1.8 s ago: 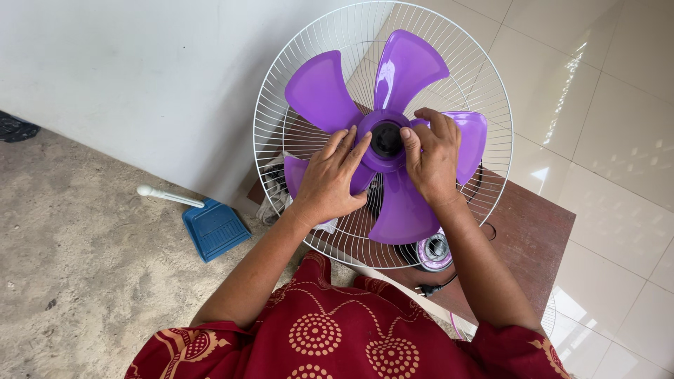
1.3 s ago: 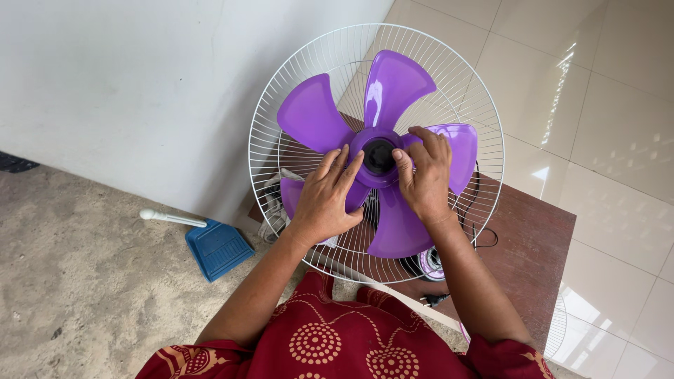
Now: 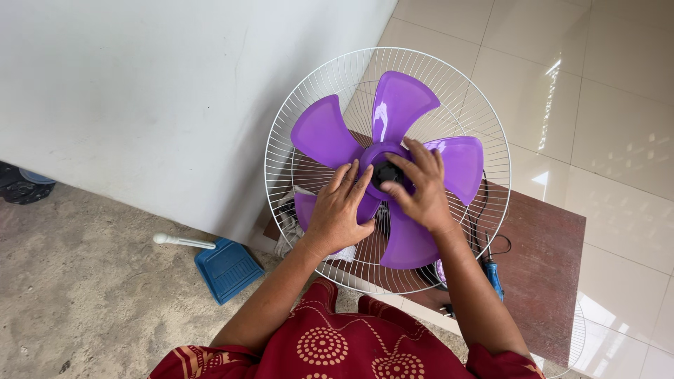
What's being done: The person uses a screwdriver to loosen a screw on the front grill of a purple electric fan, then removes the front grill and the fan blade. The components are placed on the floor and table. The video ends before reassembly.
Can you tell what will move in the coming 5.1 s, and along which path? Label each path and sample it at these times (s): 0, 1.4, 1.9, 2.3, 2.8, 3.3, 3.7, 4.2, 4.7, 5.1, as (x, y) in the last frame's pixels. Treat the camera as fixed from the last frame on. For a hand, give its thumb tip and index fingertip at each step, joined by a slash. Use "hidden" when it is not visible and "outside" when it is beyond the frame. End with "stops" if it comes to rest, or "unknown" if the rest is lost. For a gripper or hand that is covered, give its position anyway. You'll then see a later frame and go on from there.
black blade-locking cap: (388, 174) (439, 207) (526, 212) (511, 256) (500, 259) (498, 266) (496, 274) stops
purple five-blade fan propeller: (386, 172) (383, 162) (383, 162) (377, 158) (379, 160) (383, 158) (382, 161) stops
fan body with white wire rear grill: (386, 172) (386, 172) (386, 172) (386, 172) (386, 172) (386, 172) (386, 172) (386, 172) (375, 163) (378, 164)
left hand: (371, 223)/(368, 166) (370, 213)/(380, 175) (370, 213)/(378, 175) (364, 209)/(373, 172) (367, 211)/(375, 175) (368, 210)/(379, 172) (369, 214)/(377, 175) (370, 205)/(362, 158) (280, 184)/(285, 147) (276, 187)/(273, 148)
right hand: (380, 188)/(390, 154) (422, 221)/(441, 192) (513, 216)/(540, 203) (503, 257)/(523, 250) (496, 260)/(511, 251) (497, 227)/(507, 216) (458, 205)/(470, 186) (361, 195)/(377, 149) (354, 193)/(376, 150) (357, 187)/(372, 145)

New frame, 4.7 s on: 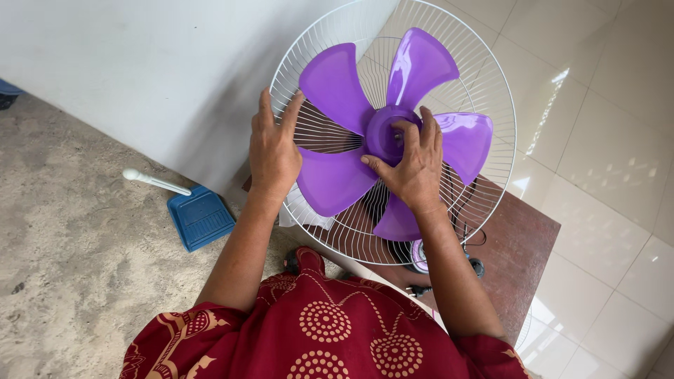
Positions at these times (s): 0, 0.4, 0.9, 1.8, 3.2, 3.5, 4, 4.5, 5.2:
purple five-blade fan propeller: (395, 135) (398, 136) (398, 141) (400, 141) (402, 150) (402, 141) (374, 105) (365, 110) (393, 135)
fan body with white wire rear grill: (391, 134) (394, 136) (398, 135) (395, 136) (399, 144) (400, 137) (375, 113) (370, 112) (394, 126)
left hand: (284, 138)/(298, 96) (278, 140)/(285, 94) (281, 137)/(292, 93) (284, 119)/(295, 91) (286, 129)/(294, 92) (317, 136)/(312, 100) (277, 133)/(260, 90) (257, 139)/(240, 113) (273, 130)/(264, 96)
right hand: (362, 161)/(396, 120) (366, 156)/(392, 113) (383, 145)/(400, 111) (399, 150)/(409, 113) (398, 149)/(417, 111) (400, 135)/(425, 110) (392, 144)/(408, 120) (380, 159)/(388, 140) (371, 176)/(383, 113)

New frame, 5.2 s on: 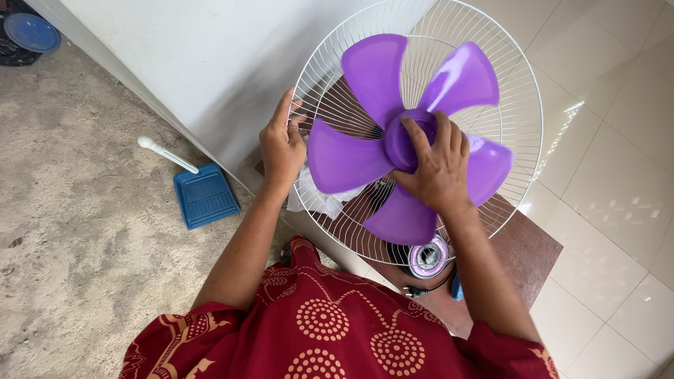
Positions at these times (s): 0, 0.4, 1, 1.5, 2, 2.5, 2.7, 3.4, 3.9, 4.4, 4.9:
left hand: (293, 122)/(289, 86) (297, 122)/(294, 83) (301, 119)/(296, 82) (303, 118)/(304, 81) (302, 116)/(302, 78) (304, 117)/(306, 77) (304, 115)/(304, 75) (300, 118)/(300, 79) (300, 118)/(302, 79) (298, 118)/(298, 81) (278, 122)/(280, 86)
right hand: (387, 180)/(408, 118) (395, 167)/(400, 103) (405, 177)/(394, 113) (416, 175)/(406, 121) (429, 161)/(445, 125) (422, 147)/(438, 104) (421, 148)/(438, 97) (422, 155)/(447, 100) (425, 154)/(449, 105) (425, 153)/(449, 107) (457, 167)/(471, 149)

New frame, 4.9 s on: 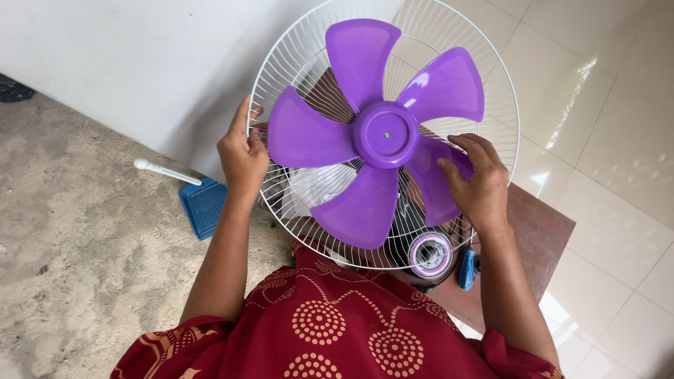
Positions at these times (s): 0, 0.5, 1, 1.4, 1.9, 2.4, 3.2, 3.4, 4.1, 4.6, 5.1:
purple five-blade fan propeller: (385, 135) (374, 125) (358, 116) (356, 114) (343, 102) (348, 93) (353, 87) (354, 87) (358, 82) (356, 82) (353, 88)
fan body with white wire rear grill: (383, 131) (374, 123) (358, 116) (356, 114) (341, 103) (342, 95) (346, 92) (346, 91) (351, 89) (351, 92) (350, 95)
left hand: (255, 132)/(250, 96) (246, 128)/(242, 93) (232, 125)/(225, 94) (230, 124)/(219, 94) (212, 116)/(198, 79) (216, 107)/(200, 69) (223, 104)/(206, 63) (225, 108)/(206, 66) (277, 118)/(286, 90) (287, 120)/(288, 76) (291, 139)/(294, 107)
right hand: (442, 159)/(454, 137) (481, 201)/(496, 189) (422, 257)/(442, 230) (413, 256)/(437, 223) (402, 242)/(422, 208) (389, 233)/(411, 201) (451, 183)/(467, 169) (427, 164)/(437, 151) (341, 119)/(362, 70) (334, 116)/(350, 57) (349, 114)/(347, 63)

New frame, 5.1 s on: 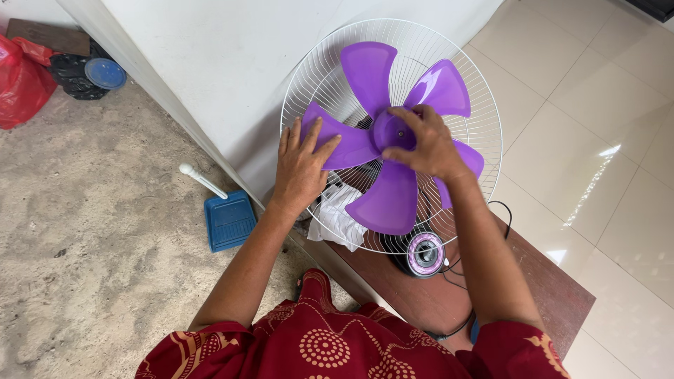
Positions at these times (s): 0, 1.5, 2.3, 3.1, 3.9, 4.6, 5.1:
purple five-blade fan propeller: (396, 132) (401, 136) (407, 131) (411, 141) (407, 141) (411, 138) (413, 141)
fan body with white wire rear grill: (392, 137) (393, 139) (398, 139) (401, 145) stops
left hand: (330, 168)/(339, 139) (341, 172)/(345, 158) (311, 165)/(319, 120) (309, 165)/(320, 122) (305, 161)/(301, 118) (304, 160)/(305, 121) (302, 163)/(304, 123)
right hand: (388, 154)/(394, 109) (405, 137)/(419, 113) (381, 157)/(399, 106) (421, 188)/(400, 127) (385, 179)/(375, 116) (393, 184)/(400, 108) (402, 177)/(400, 115)

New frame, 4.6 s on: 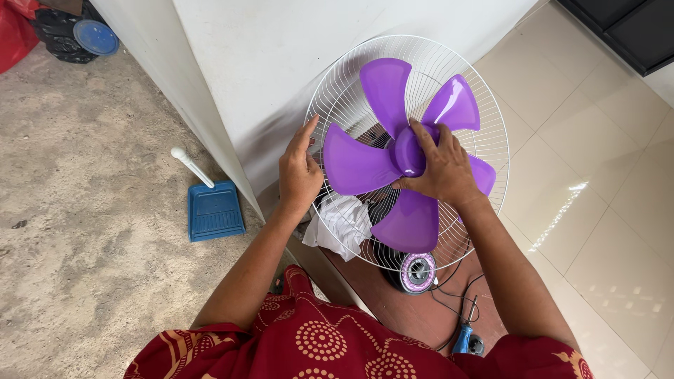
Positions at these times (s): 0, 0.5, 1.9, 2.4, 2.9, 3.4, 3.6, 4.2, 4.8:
purple five-blade fan propeller: (416, 151) (417, 153) (422, 156) (427, 158) (426, 159) (428, 160) stops
left hand: (305, 155)/(314, 117) (304, 159)/(313, 119) (310, 160)/(315, 120) (313, 158)/(321, 120) (315, 159)/(325, 121) stops
right hand: (391, 193)/(409, 119) (401, 187)/(408, 126) (412, 189)/(419, 127) (425, 164)/(451, 131) (426, 168)/(417, 113) (433, 165)/(426, 131) (432, 166)/(453, 148) (431, 162)/(443, 125) (429, 166)/(451, 131)

